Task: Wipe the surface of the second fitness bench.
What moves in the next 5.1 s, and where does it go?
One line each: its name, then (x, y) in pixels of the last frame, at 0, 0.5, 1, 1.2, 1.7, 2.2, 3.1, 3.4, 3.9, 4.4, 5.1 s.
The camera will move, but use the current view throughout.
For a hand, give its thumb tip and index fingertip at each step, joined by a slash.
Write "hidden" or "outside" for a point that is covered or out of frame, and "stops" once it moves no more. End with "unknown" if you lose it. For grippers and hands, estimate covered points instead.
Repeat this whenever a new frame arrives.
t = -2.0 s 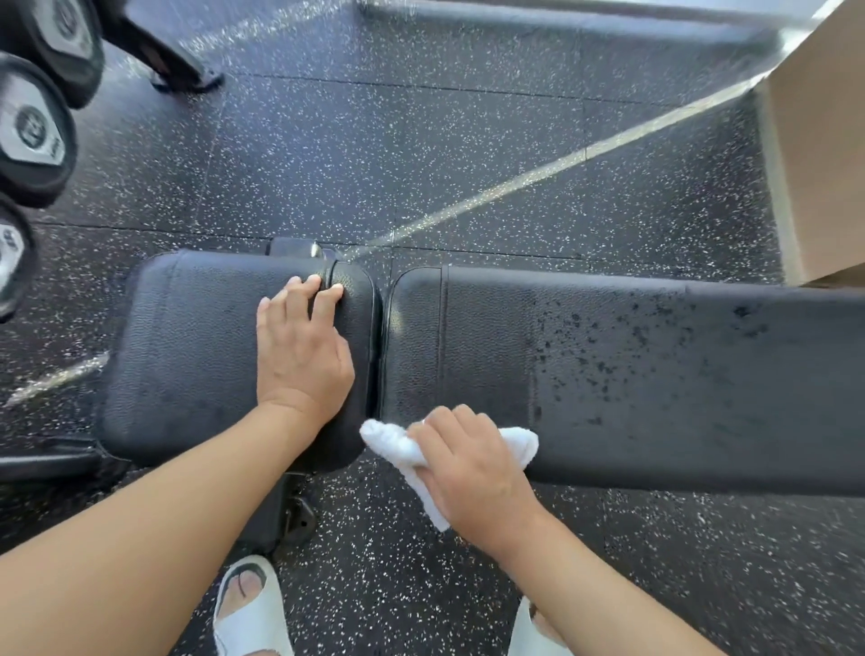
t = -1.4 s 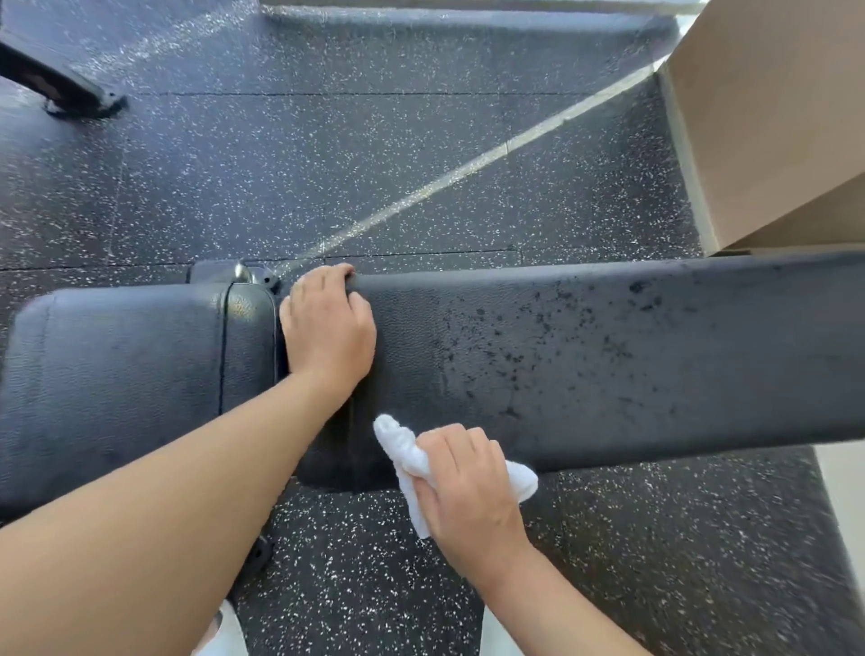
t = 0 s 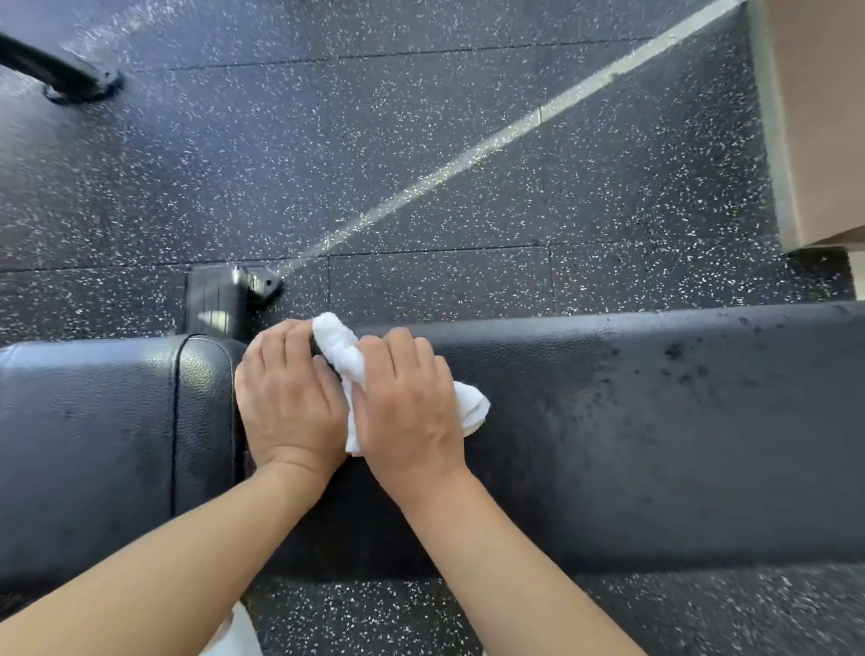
white cleaning cloth: (353, 368) (435, 369) (430, 534) (495, 388) (373, 549) (442, 569) (797, 555) (748, 564) (433, 593) (550, 582) (582, 546)
left hand: (313, 361)/(305, 332) (316, 360)/(312, 325) (317, 360)/(313, 326) (314, 359)/(313, 324) (315, 360)/(312, 326) (471, 475)/(510, 434) (515, 482)/(545, 441) (512, 475)/(547, 437) (513, 481)/(553, 446) (512, 477)/(547, 442) (522, 479)/(552, 448)
right hand: (364, 363)/(374, 357) (444, 368)/(451, 364) (446, 516)/(440, 510) (506, 387)/(512, 380) (393, 541)/(393, 526) (437, 577)/(460, 578) (803, 573)/(791, 571) (756, 579)/(750, 576) (438, 608)/(445, 584) (552, 587)/(564, 591) (591, 545)/(610, 535)

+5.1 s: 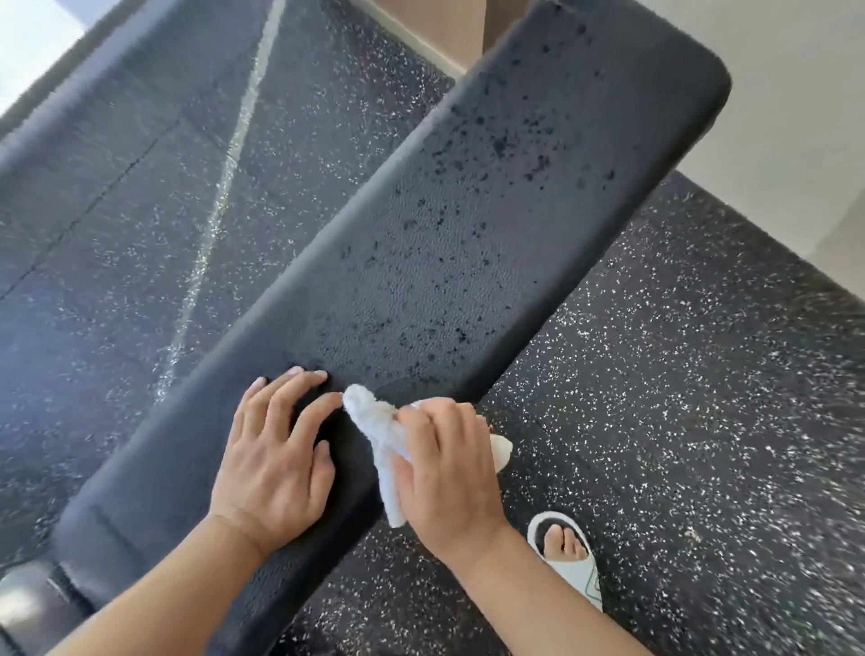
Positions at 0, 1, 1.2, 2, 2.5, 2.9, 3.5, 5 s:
white cleaning cloth: (391, 441) (85, 529) (47, 551) (266, 335) (158, 380) (156, 400) (120, 461) (73, 652)
left hand: (321, 437)/(332, 393) (93, 601)/(79, 543) (58, 622)/(58, 574) (89, 486)/(90, 487) (99, 485)/(97, 482) (100, 488)/(99, 486) (102, 489)/(108, 487) outside
right hand: (398, 434)/(406, 414) (88, 532)/(101, 509) (67, 545)/(59, 533) (264, 321)/(269, 312) (138, 373)/(173, 364) (134, 387)/(166, 382) (94, 449)/(121, 448) (87, 633)/(95, 627)

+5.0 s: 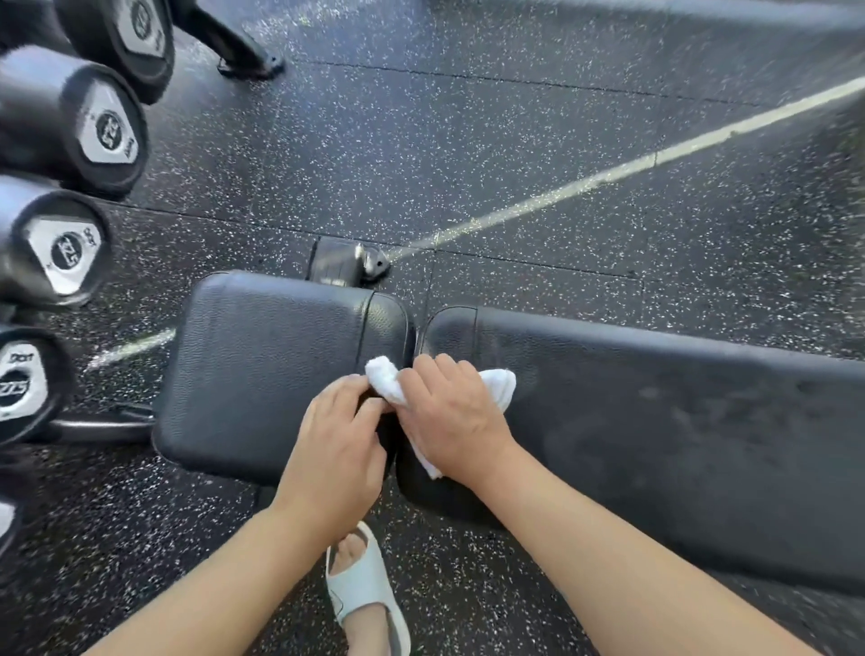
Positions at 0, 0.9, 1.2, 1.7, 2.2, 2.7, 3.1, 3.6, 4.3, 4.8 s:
white cleaning cloth: (395, 388) (624, 517) (667, 449) (686, 441) (743, 427) (510, 417) (809, 513) (723, 509) (722, 471) (821, 350)
left hand: (366, 442)/(383, 408) (615, 354)/(606, 323) (616, 355)/(609, 323) (617, 354)/(608, 320) (615, 353)/(610, 322) (510, 377)/(515, 333) (677, 416)/(667, 367) (668, 414)/(659, 365) (682, 417)/(655, 366) (677, 418)/(661, 368)
right hand: (408, 388)/(418, 392) (635, 509)/(647, 517) (680, 432)/(690, 440) (694, 432)/(705, 432) (752, 419)/(759, 435) (518, 410)/(535, 409) (834, 518)/(837, 517) (723, 504)/(748, 512) (727, 470)/(750, 476) (827, 337)/(840, 344)

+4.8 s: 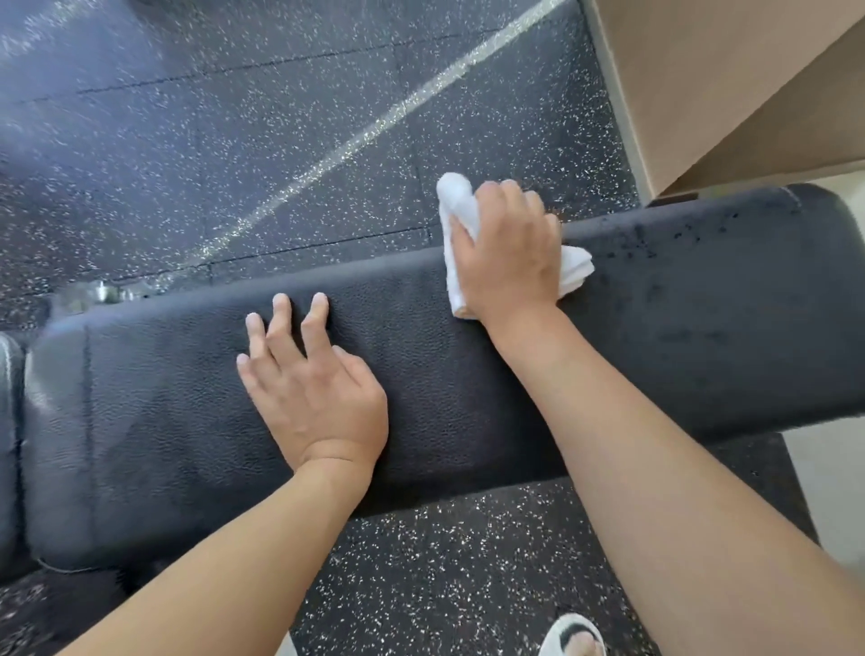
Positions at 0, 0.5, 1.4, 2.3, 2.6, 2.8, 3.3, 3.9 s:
white cleaning cloth: (466, 233) (538, 246) (556, 362) (491, 409) (439, 280) (429, 236) (542, 358) (344, 400)
left hand: (332, 354)/(309, 306) (334, 355)/(309, 308) (336, 356)/(308, 307) (333, 353)/(304, 307) (332, 353)/(304, 306) (333, 354)/(305, 307) (337, 356)/(310, 308) (308, 390)/(305, 341)
right hand: (460, 217)/(481, 220) (533, 237)/(549, 248) (560, 347)/(572, 355) (501, 392)/(510, 399) (435, 272)/(452, 269) (423, 228)/(445, 228) (545, 339)/(557, 352) (345, 392)/(369, 391)

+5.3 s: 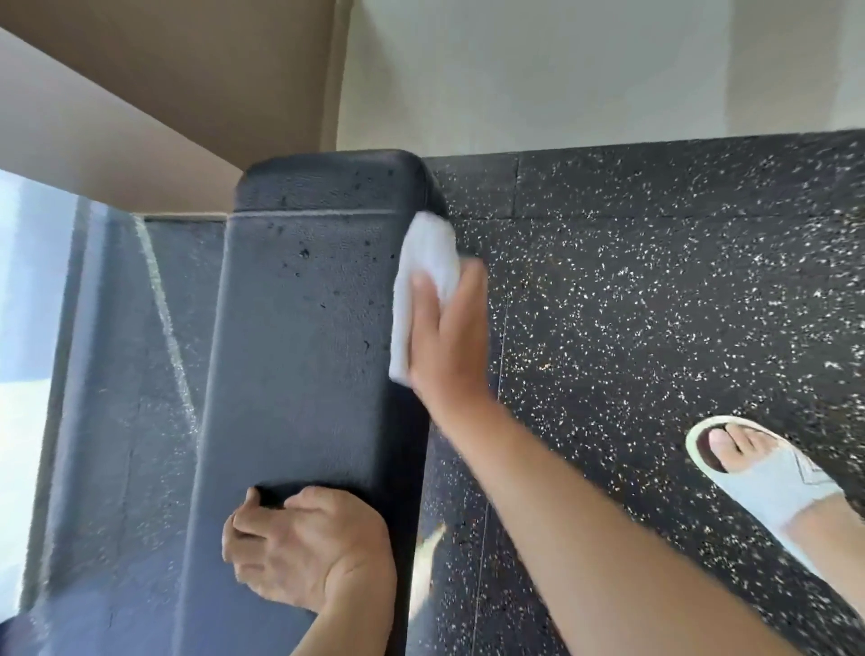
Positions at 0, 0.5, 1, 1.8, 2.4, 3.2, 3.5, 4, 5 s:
white cleaning cloth: (422, 277) (422, 259) (422, 242) (371, 379) (266, 431) (313, 435) (195, 394) (246, 395) outside

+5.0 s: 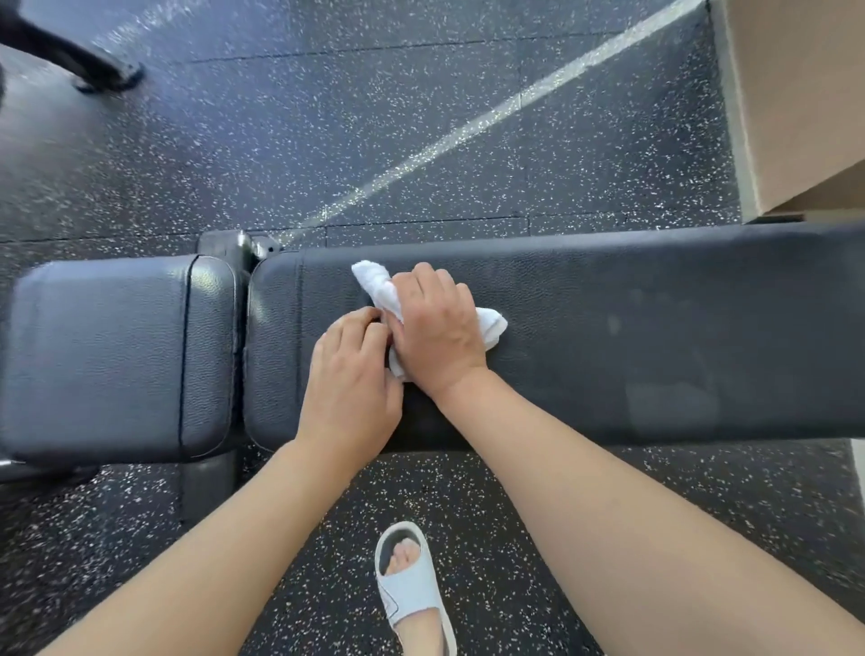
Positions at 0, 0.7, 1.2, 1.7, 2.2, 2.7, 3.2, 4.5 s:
white cleaning cloth: (388, 302) (811, 369) (825, 324) (740, 191) (849, 333) (819, 319) outside (742, 214)
left hand: (386, 370)/(384, 346) (723, 283)/(718, 239) (725, 284)/(717, 239) (726, 285)/(716, 237) (728, 286)/(714, 238) (728, 286)/(715, 237) (726, 286)/(714, 238) (729, 286)/(708, 242)
right hand: (403, 307)/(411, 301) (828, 363)/(826, 367) (835, 315)/(832, 319) (759, 177)/(755, 176) (864, 357)/(860, 334) (826, 322)/(846, 297) outside (743, 196)/(747, 207)

